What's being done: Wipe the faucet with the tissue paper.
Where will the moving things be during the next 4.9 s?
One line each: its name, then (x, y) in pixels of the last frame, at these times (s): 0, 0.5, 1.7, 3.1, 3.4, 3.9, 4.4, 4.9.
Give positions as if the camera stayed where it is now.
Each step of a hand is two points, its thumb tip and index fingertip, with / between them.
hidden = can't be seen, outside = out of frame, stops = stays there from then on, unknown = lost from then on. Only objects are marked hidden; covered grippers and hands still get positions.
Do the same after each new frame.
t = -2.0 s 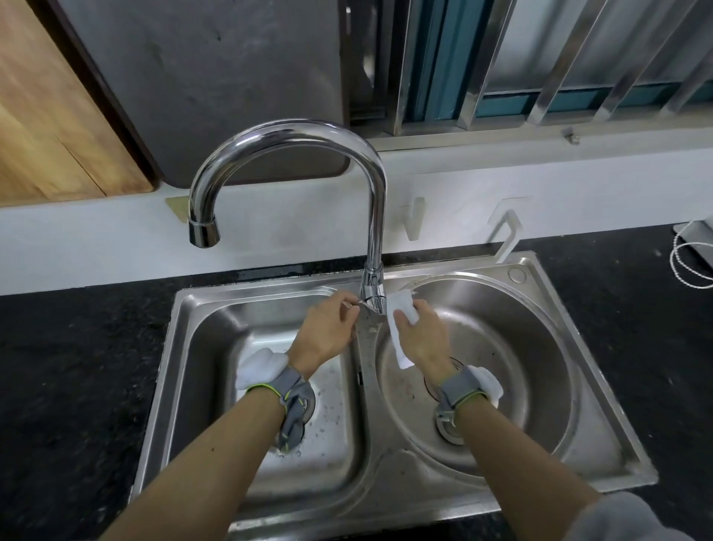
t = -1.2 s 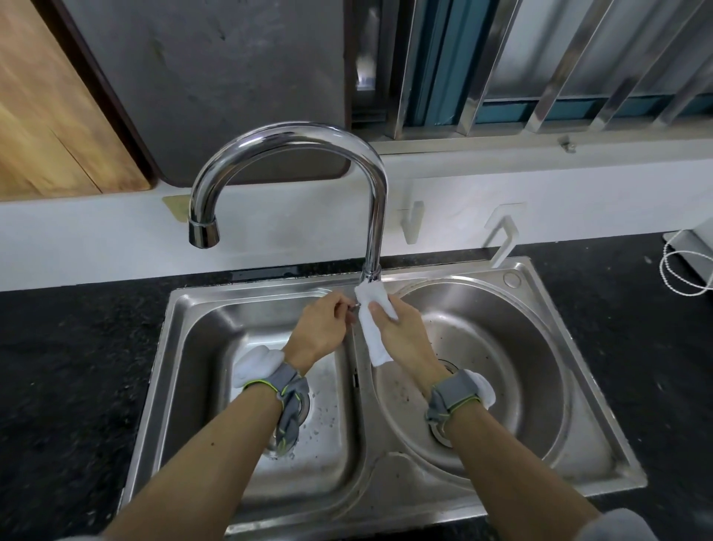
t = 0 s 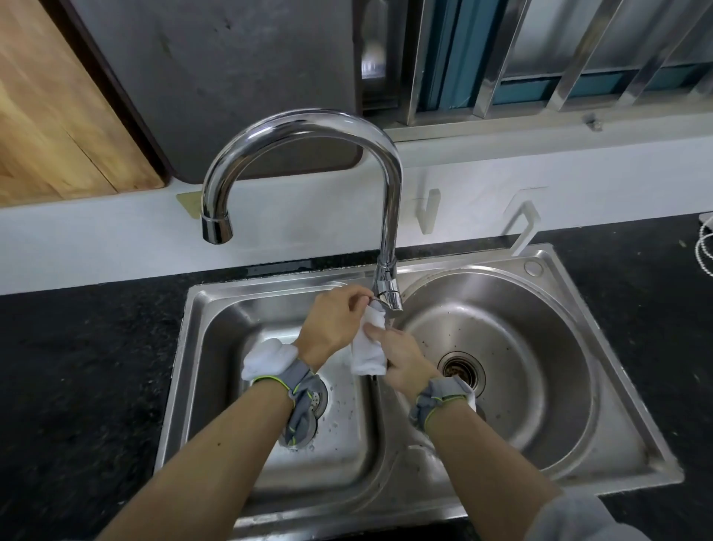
white tissue paper: (368, 344) (367, 341) (434, 320) (404, 292) (410, 295) (374, 279) (392, 290) (403, 288)
left hand: (363, 296)/(372, 294) (366, 290)/(372, 293) (370, 294)/(374, 294) stops
right hand: (362, 330)/(364, 333) (363, 312)/(360, 319) (433, 305)/(434, 304) (406, 295)/(415, 295) (408, 295)/(410, 291) (379, 283)/(378, 278) (384, 293)/(398, 301) (406, 278)/(405, 282)

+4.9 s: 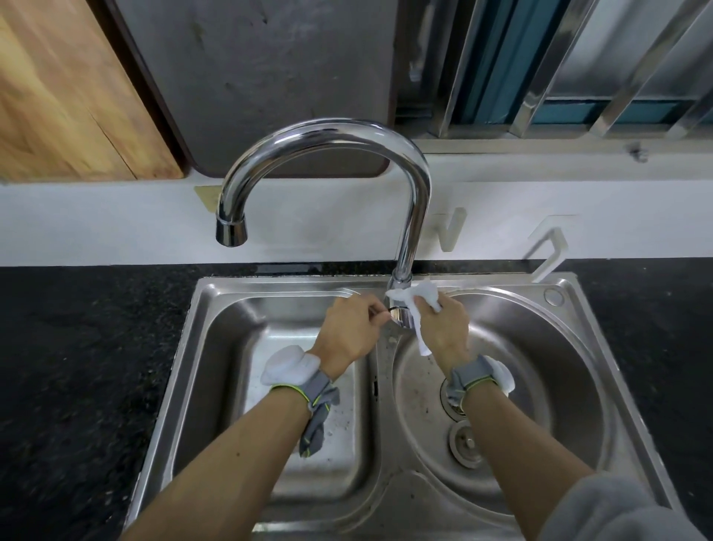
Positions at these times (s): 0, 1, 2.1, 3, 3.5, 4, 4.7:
white tissue paper: (416, 305) (375, 351) (431, 325) (338, 292) (380, 284) (384, 287) (379, 298)
left hand: (387, 311)/(386, 313) (386, 310)/(384, 312) (383, 305)/(381, 312) (328, 276)/(321, 276) (375, 265)/(366, 274) (385, 267)/(380, 265) (377, 287)/(371, 291)
right hand: (420, 295)/(418, 298) (369, 333)/(367, 331) (434, 325)/(441, 330) (416, 299)/(418, 292) (405, 287)/(408, 274) (401, 284)/(405, 270) (398, 285)/(403, 268)

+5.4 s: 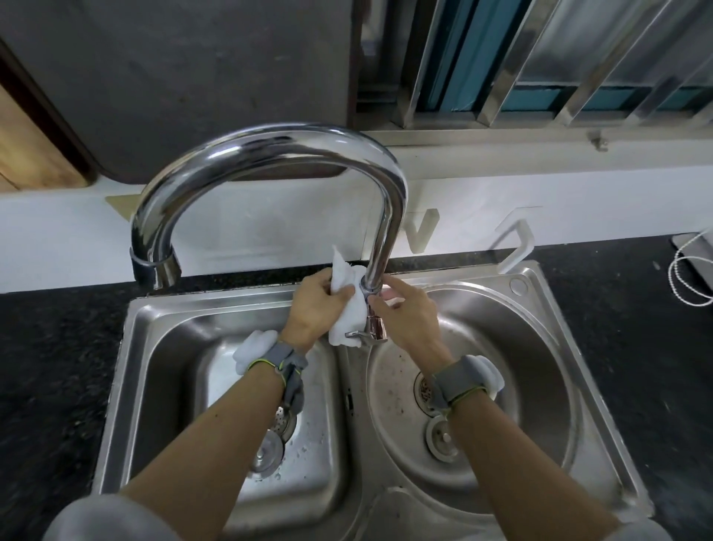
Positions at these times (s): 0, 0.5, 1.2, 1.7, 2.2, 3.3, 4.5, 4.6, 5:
white tissue paper: (350, 303) (357, 277) (351, 294) (313, 323) (301, 342) (223, 282) (242, 220) (224, 227) (302, 189)
left hand: (349, 287)/(350, 276) (360, 271)/(367, 276) (347, 282)/(342, 292) (306, 301)/(299, 301) (293, 313)/(295, 320) (123, 254)/(162, 240) (101, 207)/(193, 268) (98, 205)/(190, 269) (105, 206)/(190, 265)
right hand: (373, 293)/(373, 274) (373, 293)/(374, 273) (362, 291)/(367, 269) (383, 318)/(384, 300) (319, 315)/(324, 312) (204, 246)/(205, 255) (231, 195)/(204, 172) (213, 209)/(187, 187) (292, 173)/(285, 129)

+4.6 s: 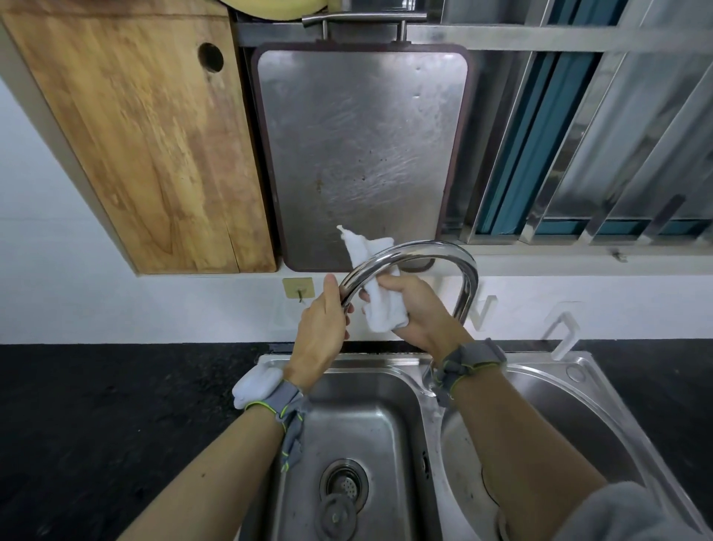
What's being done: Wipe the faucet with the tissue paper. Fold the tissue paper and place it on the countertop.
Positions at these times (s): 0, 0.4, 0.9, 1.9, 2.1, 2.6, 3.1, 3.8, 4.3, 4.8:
white tissue paper: (379, 290) (422, 272) (443, 288) (394, 356) (370, 364) (337, 385) (350, 391) (328, 429) (217, 435) (158, 467)
left hand: (328, 274)/(353, 314) (331, 275)/(357, 310) (330, 274)/(355, 312) (315, 314)/(341, 335) (326, 335)/(345, 360) (323, 362)/(307, 357) (332, 381)/(335, 370) (319, 398)/(309, 402) (196, 429)/(193, 414) (125, 466)/(140, 448)
right hand: (373, 281)/(365, 268) (418, 263)/(416, 243) (439, 275)/(444, 269) (388, 338)/(382, 344) (360, 350)/(354, 357) (339, 392)/(347, 398) (360, 386)/(358, 374) (335, 419)/(340, 421) (235, 434)/(239, 422) (178, 468)/(201, 441)

